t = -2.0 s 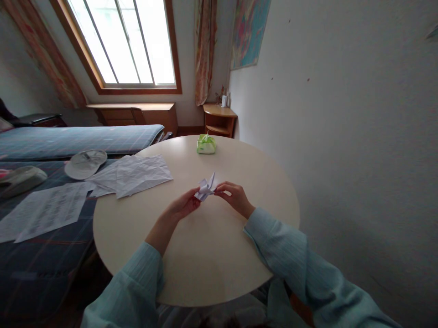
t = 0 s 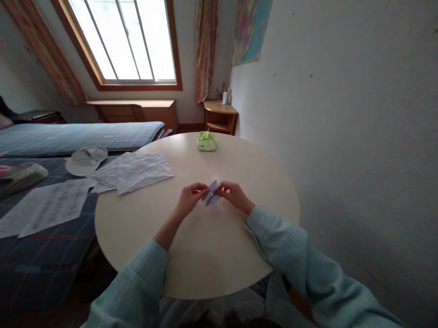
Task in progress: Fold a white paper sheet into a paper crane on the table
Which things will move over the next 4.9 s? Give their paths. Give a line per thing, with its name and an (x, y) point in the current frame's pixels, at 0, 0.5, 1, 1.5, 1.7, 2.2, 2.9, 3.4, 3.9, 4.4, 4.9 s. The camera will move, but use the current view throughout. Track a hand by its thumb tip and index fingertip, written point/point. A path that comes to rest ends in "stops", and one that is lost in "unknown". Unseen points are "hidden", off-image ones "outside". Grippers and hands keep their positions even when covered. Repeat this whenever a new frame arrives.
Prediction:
left hand: (209, 189)/(207, 190) (210, 190)/(208, 191) (214, 195)/(212, 195) (209, 192)/(207, 188) (204, 189)/(207, 181) (213, 195)/(212, 182) (206, 186)/(207, 185) (208, 191)/(208, 183) (206, 189)/(207, 186) (206, 192)/(210, 192) (206, 192)/(211, 188)
right hand: (214, 191)/(214, 192) (212, 193)/(213, 196) (217, 189)/(215, 191) (219, 186)/(219, 191) (218, 186)/(218, 187) (219, 183)/(220, 182) (222, 182)/(221, 174) (220, 184)/(217, 187) (219, 188)/(220, 185) (223, 190)/(222, 186) (221, 192)/(220, 189)

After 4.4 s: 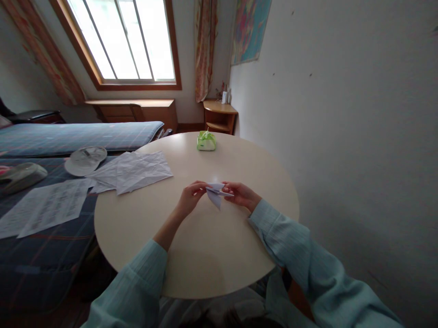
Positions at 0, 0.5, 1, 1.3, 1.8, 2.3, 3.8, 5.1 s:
white paper crane: (216, 192) (215, 192) (207, 180) (209, 182) (211, 184) (210, 184) (214, 192) (212, 189)
right hand: (224, 189)/(223, 184) (222, 190)/(221, 187) (227, 179)/(226, 179) (226, 184)/(226, 182) (218, 187)/(218, 184) (216, 192)/(214, 190) (220, 182)/(219, 185) (221, 179)/(218, 184)

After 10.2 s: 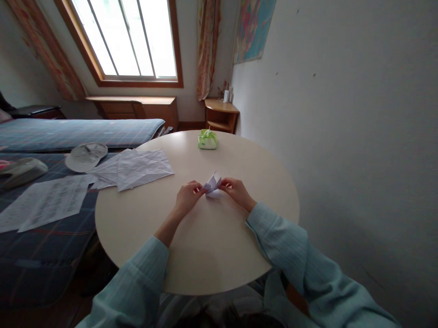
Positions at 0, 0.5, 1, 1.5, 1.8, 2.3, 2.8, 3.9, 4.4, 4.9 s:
white paper crane: (212, 186) (212, 186) (212, 186) (213, 186) (213, 185) (220, 179) (262, 160) stops
left hand: (206, 190)/(203, 194) (205, 189)/(202, 194) (205, 188)/(202, 192) (207, 190)/(206, 192) (205, 183)/(206, 186) (185, 171)/(194, 178) (187, 172)/(196, 179) (168, 180)/(166, 169) (153, 181)/(145, 174) (162, 181)/(156, 168)
right hand: (218, 187)/(216, 188) (218, 187)/(217, 189) (218, 186)/(217, 188) (217, 187)/(217, 186) (218, 186)/(217, 186) (227, 177)/(224, 178) (268, 159)/(267, 159) (249, 167)/(250, 174) (232, 178)/(230, 181) (231, 179)/(230, 182)

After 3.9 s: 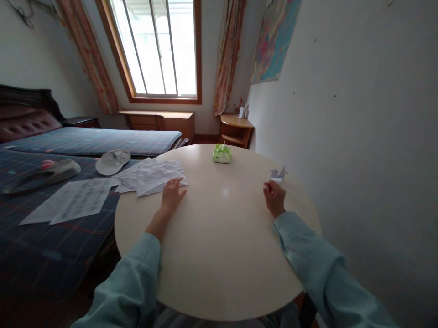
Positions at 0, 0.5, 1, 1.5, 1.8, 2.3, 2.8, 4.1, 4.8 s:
creased white paper sheet: (161, 177) (161, 177) (165, 178) (163, 177) (166, 162) (220, 211) (222, 206) (220, 202) (221, 199)
left hand: (185, 190)/(184, 180) (171, 189)/(164, 182) (178, 190)/(174, 178) (179, 183)/(180, 183) (163, 172)/(162, 171) (241, 226)/(241, 226) (235, 219)/(235, 203) (223, 207)/(222, 195) (206, 198)/(194, 183)
right hand: (266, 185)/(267, 192) (247, 194)/(244, 197) (246, 195)/(244, 197) (246, 194)/(245, 197) (246, 194)/(244, 197) (245, 192)/(245, 187) (235, 195)/(239, 185) (234, 199)/(235, 188) (237, 197)/(238, 192)

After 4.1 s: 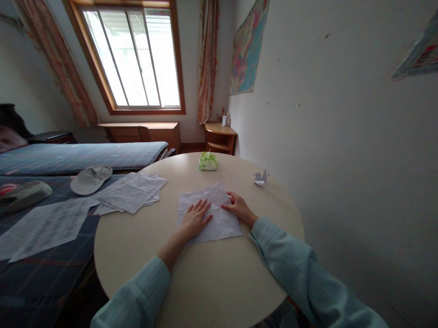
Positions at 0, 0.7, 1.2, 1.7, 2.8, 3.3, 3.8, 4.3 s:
creased white paper sheet: (209, 211) (209, 208) (211, 214) (212, 215) (212, 218) (213, 217) (213, 214) (218, 242)
left hand: (212, 216)/(210, 203) (194, 209)/(181, 194) (193, 208)/(193, 206) (191, 210)/(192, 206) (185, 210)/(194, 212) (214, 232)/(212, 211) (210, 220)/(208, 212) (209, 213)/(208, 210)
right hand: (221, 207)/(222, 195) (224, 205)/(225, 199) (227, 204)/(226, 201) (228, 205)/(227, 201) (235, 206)/(227, 210) (234, 206)/(227, 208) (224, 207)/(225, 194) (221, 219)/(217, 203)

